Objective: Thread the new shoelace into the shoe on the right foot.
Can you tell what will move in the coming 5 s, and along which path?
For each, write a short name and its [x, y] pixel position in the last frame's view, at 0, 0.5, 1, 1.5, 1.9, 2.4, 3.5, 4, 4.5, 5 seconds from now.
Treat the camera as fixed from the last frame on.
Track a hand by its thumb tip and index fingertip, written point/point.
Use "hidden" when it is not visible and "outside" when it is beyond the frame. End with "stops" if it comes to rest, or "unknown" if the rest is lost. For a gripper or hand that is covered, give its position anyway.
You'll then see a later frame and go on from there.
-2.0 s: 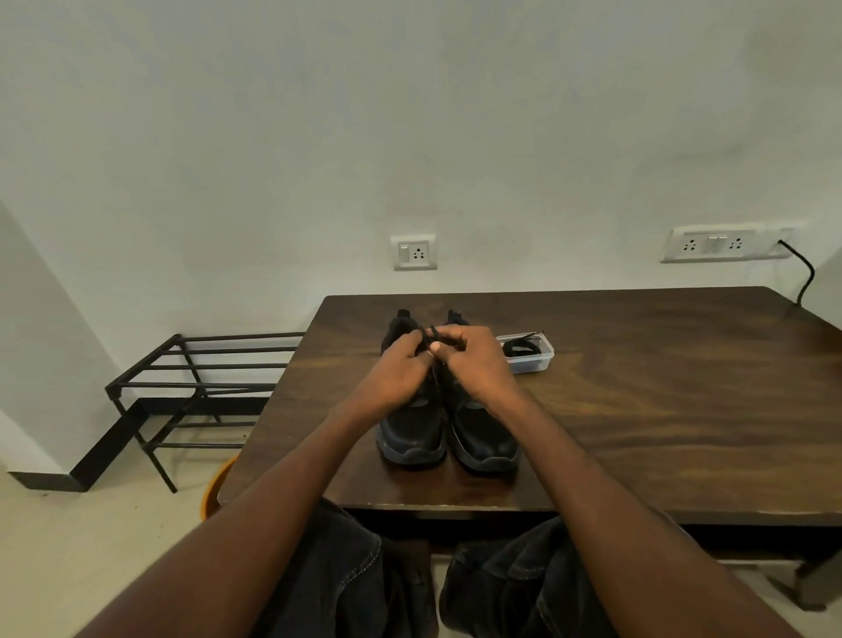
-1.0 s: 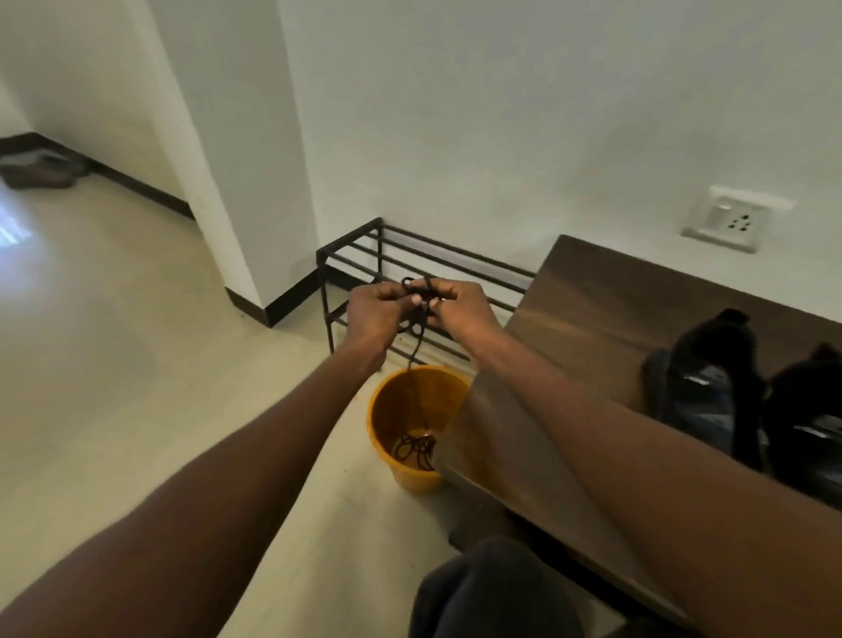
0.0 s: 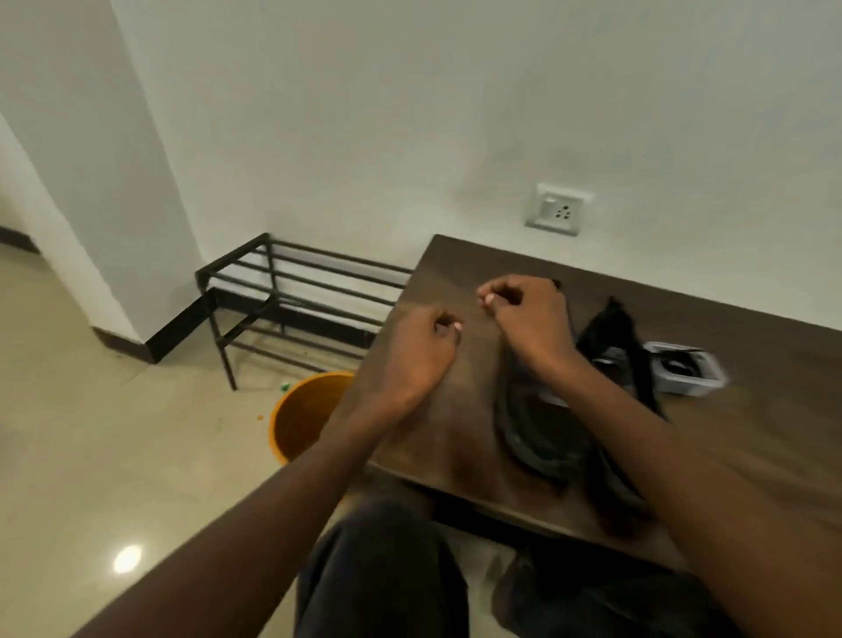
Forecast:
black shoe with orange tongue: [542, 401] [569, 390] [559, 388] [574, 390] stops
black shoe with orange tongue: [621, 388] [613, 398] [591, 395] [598, 402] stops
black shoelace: [680, 363] [680, 363] [680, 363] [680, 363] [685, 362] [691, 360] [787, 335] [732, 394] [738, 411] [730, 464]
left hand: [456, 325]/[460, 319] [599, 450]/[581, 386] [574, 422]/[566, 379] [667, 392]/[674, 367] [657, 389]/[672, 361] [656, 395]/[683, 360] [755, 346]/[760, 375] [703, 310]/[703, 343] [703, 328]/[692, 341] [717, 339]/[697, 368]
right hand: [491, 299]/[476, 294] [628, 448]/[645, 426] [596, 423]/[612, 411] [704, 362]/[706, 374] [663, 349]/[689, 354] [696, 336]/[696, 351] outside [801, 407]/[811, 401] outside [736, 348]/[713, 349]

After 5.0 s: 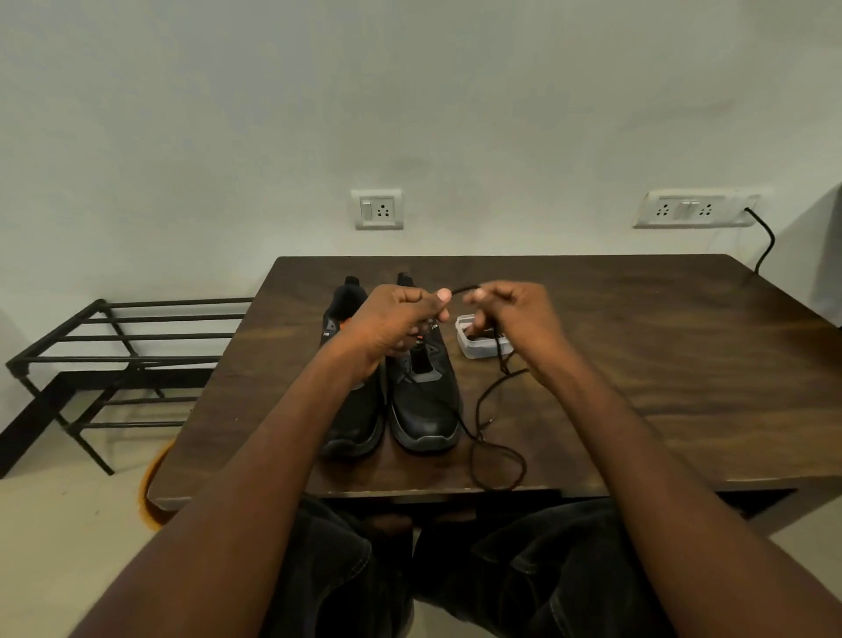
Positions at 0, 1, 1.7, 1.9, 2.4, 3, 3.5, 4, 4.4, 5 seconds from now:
left hand: [448, 290]/[446, 318] [446, 304]/[445, 333] [421, 338]/[437, 341] [424, 337]/[427, 342] [426, 346]/[428, 333] [436, 369]/[434, 373] [433, 370]/[434, 372] [434, 370]/[436, 373] [436, 372]/[438, 377] [431, 370]/[435, 365]
right hand: [480, 293]/[466, 298] [454, 330]/[445, 312] [435, 341]/[427, 332] [469, 330]/[467, 333] [444, 348]/[440, 350] [451, 359]/[449, 365] [446, 369]/[453, 371] [449, 366]/[450, 371] [447, 374]/[455, 377] [452, 365]/[441, 362]

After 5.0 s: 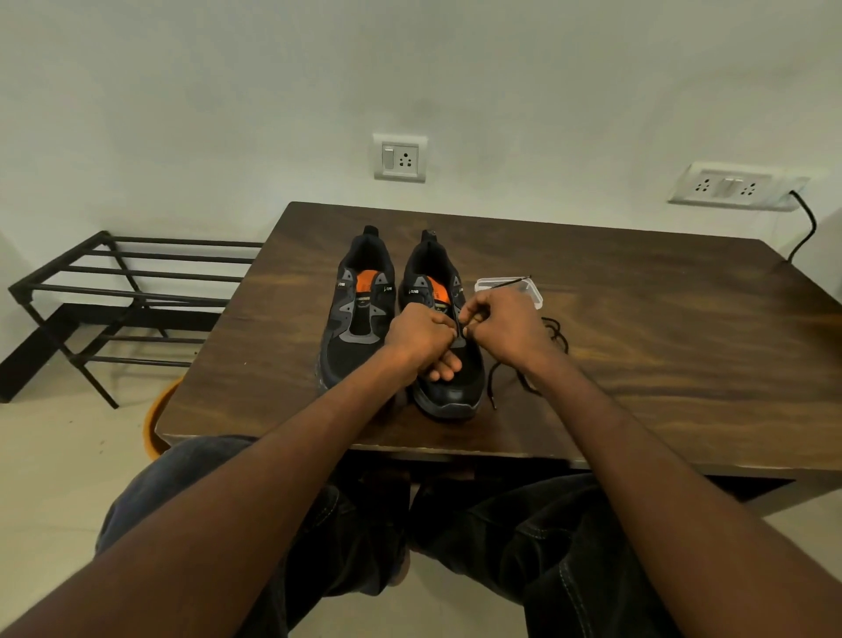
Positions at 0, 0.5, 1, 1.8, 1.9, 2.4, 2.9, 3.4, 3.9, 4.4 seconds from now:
black shoelace: [517, 368] [515, 367] [518, 348] [510, 357] [511, 357] [521, 356] [535, 344] stops
left hand: [450, 331]/[454, 327] [457, 329]/[454, 338] [393, 256]/[394, 267] [426, 275]/[435, 277] [423, 295]/[442, 283] [418, 335]/[445, 302] [416, 336]/[436, 309] [417, 335]/[436, 320] [417, 331]/[436, 316] [418, 332]/[436, 309]
right hand: [472, 328]/[461, 324] [460, 315]/[446, 305] [454, 316]/[447, 311] [450, 288]/[445, 292] [450, 292]/[444, 298] [452, 321]/[444, 313] [441, 331]/[432, 325] stops

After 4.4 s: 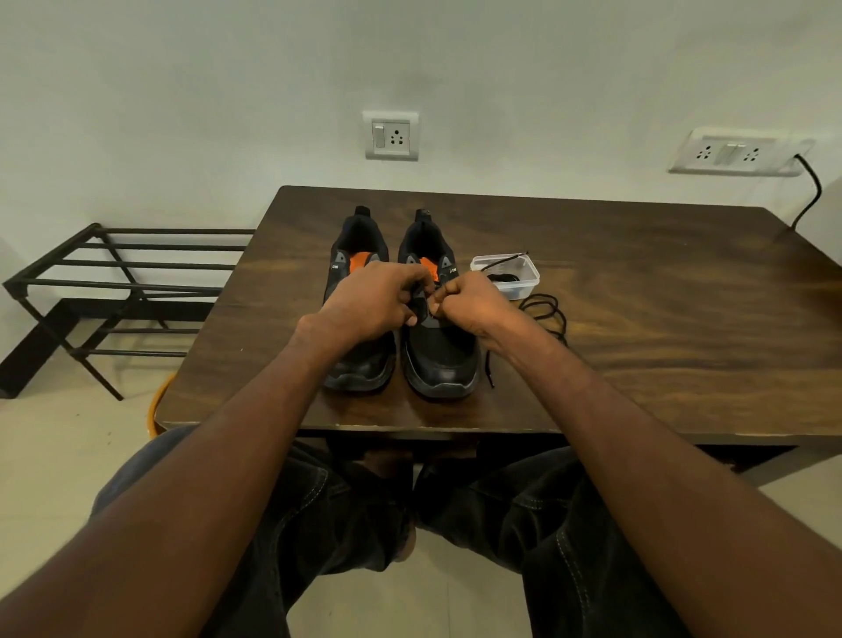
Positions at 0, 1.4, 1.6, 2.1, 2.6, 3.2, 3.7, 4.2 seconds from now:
black shoelace: [534, 318] [501, 330] [506, 340] [503, 342] [511, 322] [513, 319] [506, 321] [501, 326]
left hand: [412, 312]/[430, 287] [406, 219]/[422, 236] [411, 231]/[409, 246] [409, 301]/[406, 304] [389, 238]/[376, 249] [415, 295]/[406, 300] [403, 220]/[416, 233] [416, 299]/[408, 303]
right hand: [435, 311]/[428, 308] [441, 333]/[440, 276] [437, 332]/[437, 280] [425, 338]/[430, 297] [423, 338]/[426, 288] stops

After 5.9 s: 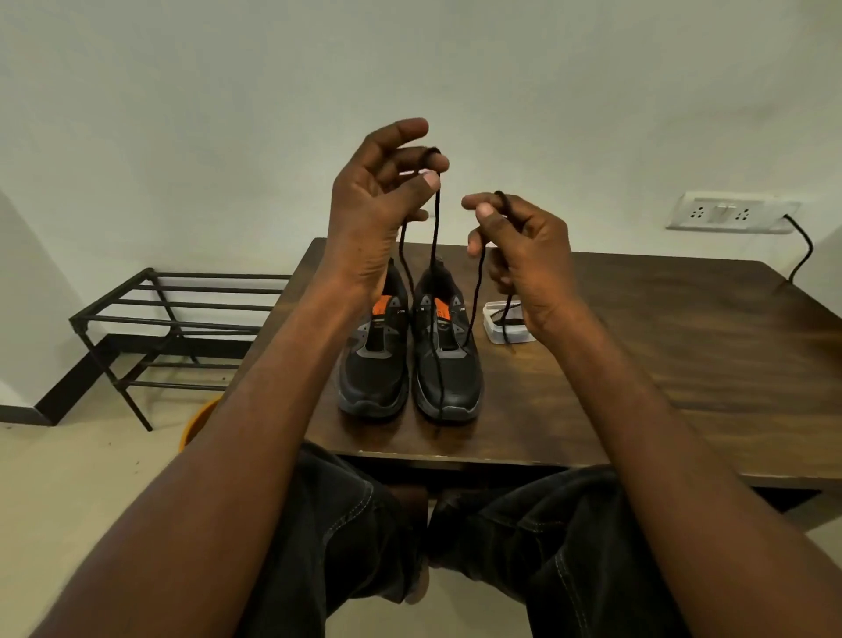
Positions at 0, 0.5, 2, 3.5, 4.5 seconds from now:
black shoelace: [454, 296] [462, 343] [472, 322] [424, 379] [420, 378]
left hand: [432, 184]/[418, 141] [388, 240]/[401, 231] [467, 304]/[472, 312] [423, 335]/[445, 311] [418, 336]/[426, 318]
right hand: [488, 208]/[471, 201] [480, 315]/[474, 319] [474, 286]/[489, 258] [448, 334]/[441, 331] [443, 339]/[432, 334]

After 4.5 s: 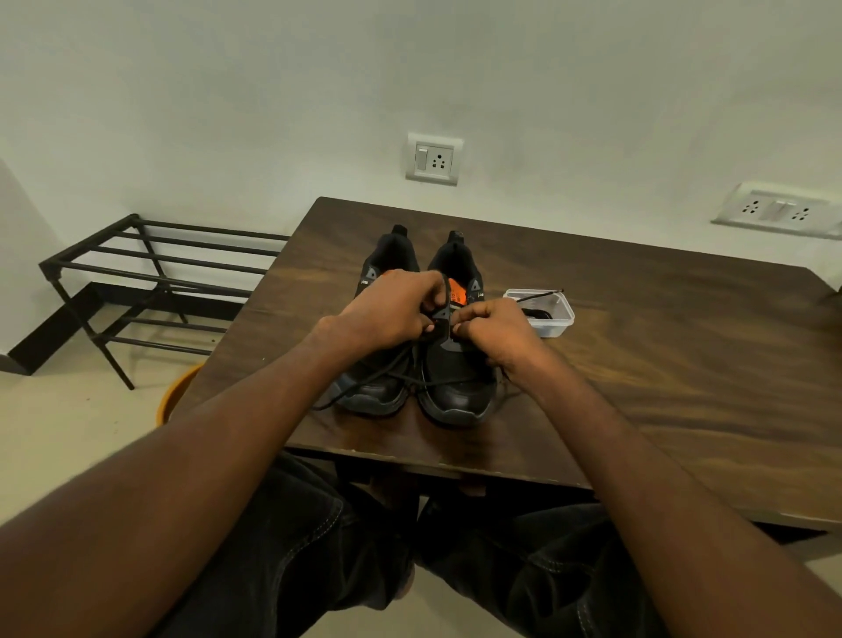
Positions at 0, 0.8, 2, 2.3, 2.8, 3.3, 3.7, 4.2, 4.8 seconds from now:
black shoelace: [428, 372] [427, 373] [423, 374] [424, 374] [414, 349] [410, 349] [421, 345] [434, 353] [507, 323]
left hand: [430, 324]/[442, 304] [438, 328]/[429, 329] [448, 322]/[439, 275] [439, 299]/[439, 307] [407, 286]/[411, 293] [397, 296]/[392, 298] [413, 271]/[418, 271] [480, 305]/[478, 327] [459, 315]/[452, 338]
right hand: [458, 330]/[446, 323] [454, 344]/[456, 307] [468, 357]/[460, 325] [471, 357]/[460, 324] [474, 359]/[463, 325] [442, 340]/[424, 319] [440, 322]/[446, 307] [475, 323]/[463, 311] [536, 293]/[533, 319]

